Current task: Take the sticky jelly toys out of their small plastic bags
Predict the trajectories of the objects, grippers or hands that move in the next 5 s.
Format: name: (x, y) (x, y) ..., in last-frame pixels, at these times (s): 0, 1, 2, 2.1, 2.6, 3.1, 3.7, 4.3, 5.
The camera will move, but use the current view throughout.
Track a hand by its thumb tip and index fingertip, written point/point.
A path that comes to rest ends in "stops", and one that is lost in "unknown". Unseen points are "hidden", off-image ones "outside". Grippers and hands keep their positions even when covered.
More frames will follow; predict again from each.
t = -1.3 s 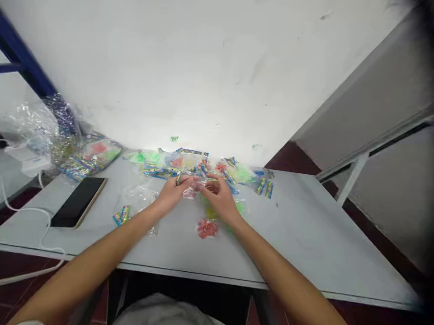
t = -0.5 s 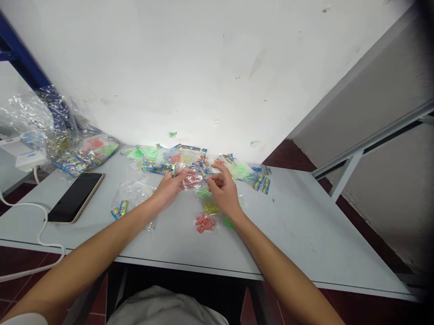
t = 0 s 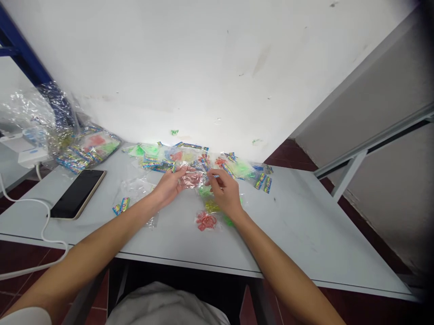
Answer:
clear plastic bag with blue printed header: (194, 178) (193, 175) (191, 179) (190, 179) (192, 183) (192, 184) (194, 190) (194, 189) (196, 192)
left hand: (188, 167)/(194, 169) (192, 166)/(195, 172) (193, 169)/(189, 175) (194, 170)/(190, 176) (194, 167)/(192, 181) (202, 183)/(193, 157) (197, 195)/(206, 169) (194, 191)/(202, 167) (201, 199)/(208, 170)
right hand: (211, 176)/(206, 176) (204, 179)/(204, 178) (207, 180)/(201, 178) (204, 181)/(199, 177) (200, 183)/(195, 179) (198, 186)/(196, 177) (195, 193)/(194, 192) (198, 188)/(194, 189) (207, 192)/(194, 191)

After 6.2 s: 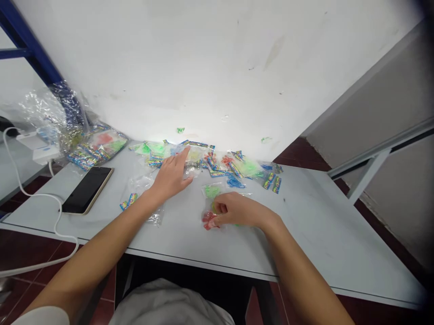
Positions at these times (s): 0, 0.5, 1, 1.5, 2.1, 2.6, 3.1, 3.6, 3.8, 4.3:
clear plastic bag with blue printed header: (189, 172) (186, 165) (188, 166) (199, 182) (201, 186) stops
red jelly toy in clear wrap: (210, 220) (213, 227) (209, 218) (217, 177) (210, 186) (208, 186) (204, 184) (203, 186) stops
left hand: (191, 175)/(191, 147) (186, 170)/(183, 144) (185, 171)/(184, 145) (196, 183)/(202, 160) (194, 187)/(206, 163) (202, 189)/(207, 166) (197, 186)/(203, 162) (200, 188)/(206, 165) (200, 188)/(206, 164) (206, 194)/(204, 164)
right hand: (212, 224)/(226, 219) (220, 229)/(224, 223) (213, 216)/(211, 212) (222, 174)/(223, 173) (213, 183)/(212, 184) (209, 182)/(219, 181) (213, 184)/(214, 178) (207, 187)/(209, 179) (208, 186)/(208, 176) (213, 184)/(214, 175)

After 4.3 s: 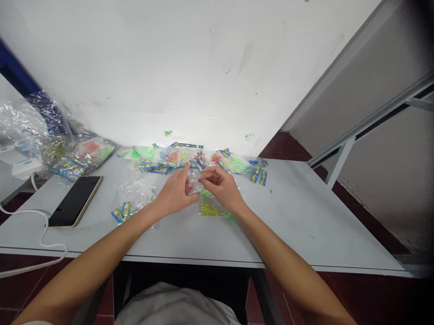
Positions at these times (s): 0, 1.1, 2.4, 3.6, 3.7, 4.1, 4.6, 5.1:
clear plastic bag with blue printed header: (193, 183) (191, 189) (189, 194) (202, 165) stops
red jelly toy in clear wrap: (190, 186) (193, 186) (191, 190) (203, 163) stops
clear plastic bag with blue printed header: (134, 200) (134, 200) (134, 200) (134, 200) (134, 200) (134, 206) (138, 196) (185, 177)
left hand: (196, 193)/(192, 163) (191, 172)/(194, 175) (196, 179)/(193, 184) (142, 177)/(140, 176) (130, 193)/(128, 191) (134, 212)/(125, 206) (127, 195)/(130, 194) (181, 173)/(179, 179)
right hand: (201, 181)/(201, 173) (204, 177)/(200, 174) (197, 181)/(197, 187) (211, 173)/(210, 170) (208, 174)/(206, 173) (203, 177)/(201, 179) (203, 179)/(200, 181) (197, 180)/(201, 166)

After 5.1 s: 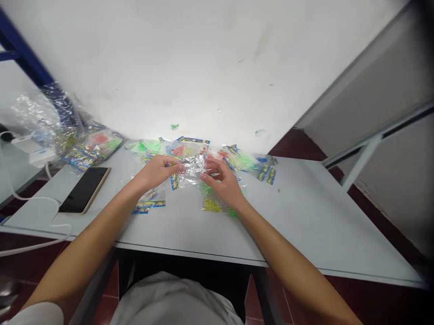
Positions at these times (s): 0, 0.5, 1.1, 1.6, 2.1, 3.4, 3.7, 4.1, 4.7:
clear plastic bag with blue printed header: (189, 172) (200, 185) (193, 190) (193, 186) (191, 191) (189, 190) (189, 190) (189, 187) (195, 184)
left hand: (185, 167)/(184, 173) (199, 170)/(197, 173) (203, 183)/(200, 181) (202, 175)/(197, 182) (202, 182)/(199, 187) (199, 181)/(198, 185) (199, 182)/(198, 186) (197, 172)/(194, 172) (209, 191)/(205, 163)
right hand: (202, 176)/(206, 162) (210, 168)/(208, 169) (205, 171)/(206, 176) (208, 173)/(212, 168) (208, 176)/(205, 174) (206, 181)/(204, 180) (204, 185)/(200, 183) (205, 188)/(197, 186) (202, 183)/(193, 181)

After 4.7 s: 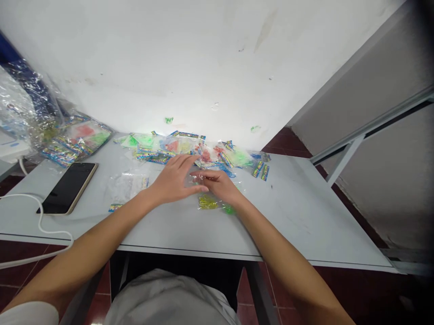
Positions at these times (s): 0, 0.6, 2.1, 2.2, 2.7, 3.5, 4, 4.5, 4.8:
clear plastic bag with blue printed header: (193, 181) (195, 183) (194, 184) (194, 184) (194, 187) (192, 183) (186, 174) stops
left hand: (206, 188)/(203, 159) (200, 189)/(206, 159) (198, 189)/(203, 163) (197, 188)/(201, 164) (201, 191)/(205, 164) (194, 189)/(198, 168) (186, 174)/(185, 155) (185, 171)/(183, 151) (186, 172)/(184, 151)
right hand: (199, 180)/(190, 178) (196, 181)/(190, 177) (196, 180)/(195, 189) (198, 179)/(195, 189) (198, 180)/(194, 183) (198, 183)/(189, 181) (208, 175)/(206, 172) (203, 185)/(201, 183) (202, 191)/(201, 188)

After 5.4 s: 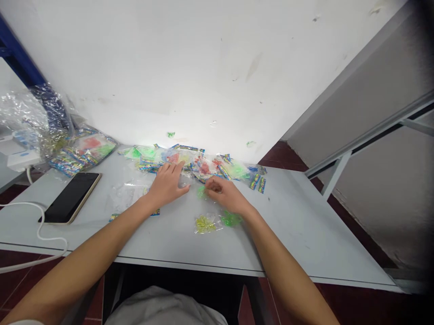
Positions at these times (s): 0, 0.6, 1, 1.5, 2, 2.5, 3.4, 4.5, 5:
clear plastic bag with blue printed header: (186, 183) (189, 187) (191, 191) (192, 192) (191, 190) (191, 191) stops
green jelly toy in clear wrap: (202, 191) (201, 186) (198, 191) (196, 194) (194, 189) stops
left hand: (188, 184)/(185, 163) (191, 191)/(191, 168) (195, 197)/(197, 175) (198, 197)/(198, 174) (195, 193)/(195, 171) (195, 192)/(196, 171) (196, 180)/(195, 184) (192, 177)/(188, 178) (195, 173)/(188, 182)
right hand: (206, 191)/(207, 189) (204, 181)/(205, 182) (199, 184)/(199, 187) (196, 189)/(190, 192) (200, 186)/(200, 184) (195, 189)/(196, 189) (201, 182)/(201, 184) (199, 184)/(204, 171) (203, 179)/(202, 178)

